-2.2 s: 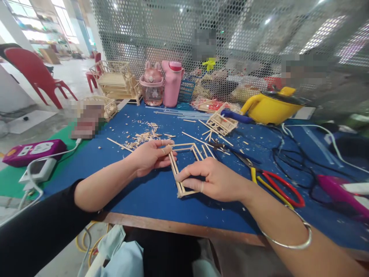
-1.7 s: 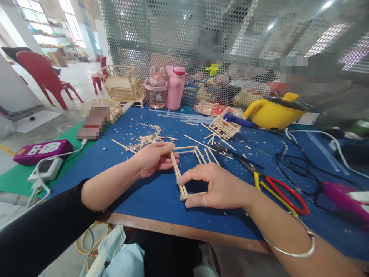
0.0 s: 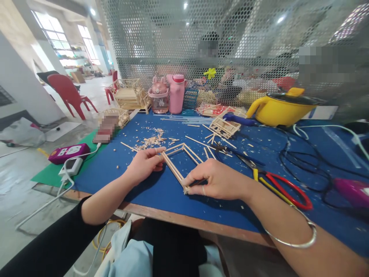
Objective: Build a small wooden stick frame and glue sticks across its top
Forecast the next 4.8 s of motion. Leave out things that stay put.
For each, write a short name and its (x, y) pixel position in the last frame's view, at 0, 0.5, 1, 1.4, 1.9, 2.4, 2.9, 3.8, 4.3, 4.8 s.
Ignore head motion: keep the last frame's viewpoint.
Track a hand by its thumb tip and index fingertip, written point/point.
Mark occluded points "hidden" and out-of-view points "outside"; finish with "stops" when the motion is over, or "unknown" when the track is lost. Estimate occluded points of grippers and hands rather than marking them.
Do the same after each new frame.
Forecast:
thin wooden stick: (174, 168) (174, 169) (174, 168) (178, 172) (180, 174) (182, 173) (182, 172) (184, 173) (198, 175) (200, 175)
left hand: (166, 157)/(168, 150) (166, 156)/(166, 148) (166, 153)/(165, 150) (157, 169)/(160, 163) (158, 170)/(161, 165) (161, 172)/(163, 167) (161, 173)/(163, 168) (164, 171)/(165, 171) (188, 180)/(199, 171) (191, 177)/(200, 172)
right hand: (187, 192)/(181, 190) (188, 193)/(180, 190) (189, 192)/(183, 190) (202, 184)/(195, 186) (207, 181)/(202, 176) (209, 179)/(202, 175) stops

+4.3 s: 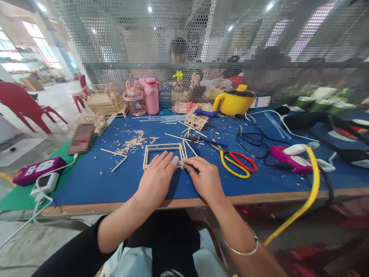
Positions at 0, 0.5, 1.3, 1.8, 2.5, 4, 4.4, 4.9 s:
thin wooden stick: (177, 163) (179, 163) (166, 163) stops
left hand: (169, 169)/(178, 159) (171, 166)/(179, 160) (153, 166)/(154, 159) (143, 168)/(149, 163) (144, 168)/(148, 167) (150, 166)/(150, 165) (143, 168)/(134, 149) (149, 165)/(150, 167)

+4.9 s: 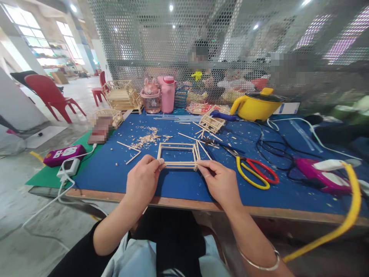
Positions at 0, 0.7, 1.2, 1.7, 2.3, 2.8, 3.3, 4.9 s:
rectangular wooden stick frame: (178, 155) (179, 156) (178, 156) (179, 155) (180, 154) (179, 154) (165, 162) (177, 160)
blue hot glue gun: (225, 116) (225, 116) (225, 116) (225, 116) (229, 101) (238, 141) (239, 152) (231, 157)
thin wooden stick: (179, 163) (183, 163) (187, 164) (190, 163) (189, 164) (190, 164) (153, 160) (155, 161)
left hand: (164, 163)/(164, 165) (167, 169)/(170, 164) (178, 168)/(183, 159) (177, 168)/(183, 159) (176, 168)/(183, 160) (180, 162)/(184, 165) (156, 165)/(157, 163) (157, 166)/(160, 159)
right hand: (201, 165)/(195, 164) (200, 165)/(195, 163) (200, 164)/(194, 163) (227, 123)/(224, 120) (224, 104)/(224, 104) (243, 151)/(237, 157) (240, 160)/(238, 170) (235, 163)/(247, 180)

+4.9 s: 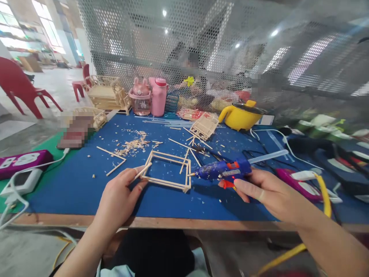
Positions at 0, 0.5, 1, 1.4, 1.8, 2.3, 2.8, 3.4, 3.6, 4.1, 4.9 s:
rectangular wooden stick frame: (167, 171) (157, 161) (174, 174) (168, 164) stops
blue hot glue gun: (226, 171) (234, 167) (235, 166) (231, 173) (226, 167) (225, 168) (216, 158) (177, 166) (176, 166) (178, 166) (211, 119)
thin wooden stick: (142, 172) (131, 173) (149, 180) (148, 178) (149, 175) (151, 177) (155, 203) (163, 212) (163, 212) (163, 211) (162, 188)
left hand: (144, 178)/(147, 169) (134, 177)/(139, 174) (150, 182)/(156, 179) (149, 179)/(152, 175) (150, 181)/(145, 174) (148, 180)/(142, 185) (157, 192)/(142, 207) (160, 200)/(147, 212) (160, 200)/(147, 211) (160, 199)/(145, 211) (151, 195)/(156, 195)
right hand: (231, 179)/(241, 195) (238, 177)/(249, 198) (238, 175)/(252, 198) (233, 182)/(250, 202) (228, 176)/(228, 182) (227, 176)/(222, 174) (214, 168)/(221, 187) (177, 175)/(173, 172) (177, 174)/(172, 169) (178, 174)/(175, 172) (211, 122)/(213, 118)

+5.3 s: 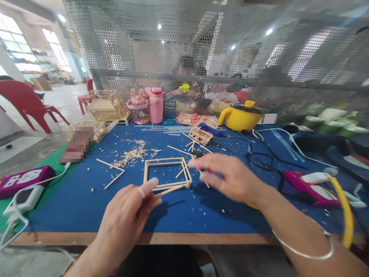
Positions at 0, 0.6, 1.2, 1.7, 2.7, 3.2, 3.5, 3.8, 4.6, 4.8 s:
thin wooden stick: (168, 191) (171, 177) (168, 184) (176, 182) (185, 182) (182, 182) (182, 182) (182, 183) (167, 183) (167, 181)
left hand: (155, 199)/(157, 182) (150, 192)/(132, 161) (143, 192)/(133, 167) (164, 186)/(173, 163) (174, 185)/(188, 164) (175, 184)/(177, 180) unknown
right hand: (202, 165)/(194, 160) (195, 178)/(194, 182) (188, 180)/(190, 184) (189, 181)/(189, 182) (197, 182)/(190, 184) (194, 184)/(191, 185) (193, 183)/(190, 184) (193, 183)/(190, 186) (188, 189)/(192, 188) (186, 190)/(190, 192)

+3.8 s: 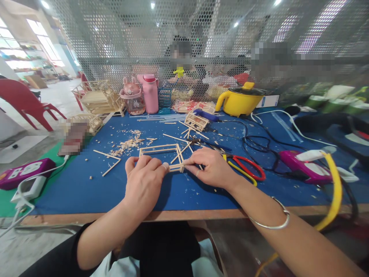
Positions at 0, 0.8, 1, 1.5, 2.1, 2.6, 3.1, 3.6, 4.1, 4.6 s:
thin wooden stick: (175, 166) (163, 168) (162, 166) (160, 166) (161, 165) (161, 165) (161, 164) (160, 165) (161, 163) (162, 163)
thin wooden stick: (181, 152) (181, 152) (181, 152) (181, 152) (181, 152) (181, 152) (181, 152) (181, 152) (174, 144) (165, 135)
left hand: (166, 165)/(166, 171) (138, 178)/(138, 176) (137, 173)/(139, 173) (136, 169)/(136, 166) (137, 168)/(136, 163) (137, 168)/(138, 166) (133, 174)/(119, 152) (137, 172)/(127, 153) (138, 172)/(133, 152) (153, 142)/(160, 143)
right hand: (186, 165)/(183, 168) (181, 172)/(186, 171) (179, 172)/(183, 174) (181, 166)/(183, 165) (181, 166)/(180, 167) (181, 165)/(181, 169) (180, 169)/(183, 162) (195, 147)/(189, 145) (197, 129)/(196, 134) (169, 138)/(167, 140)

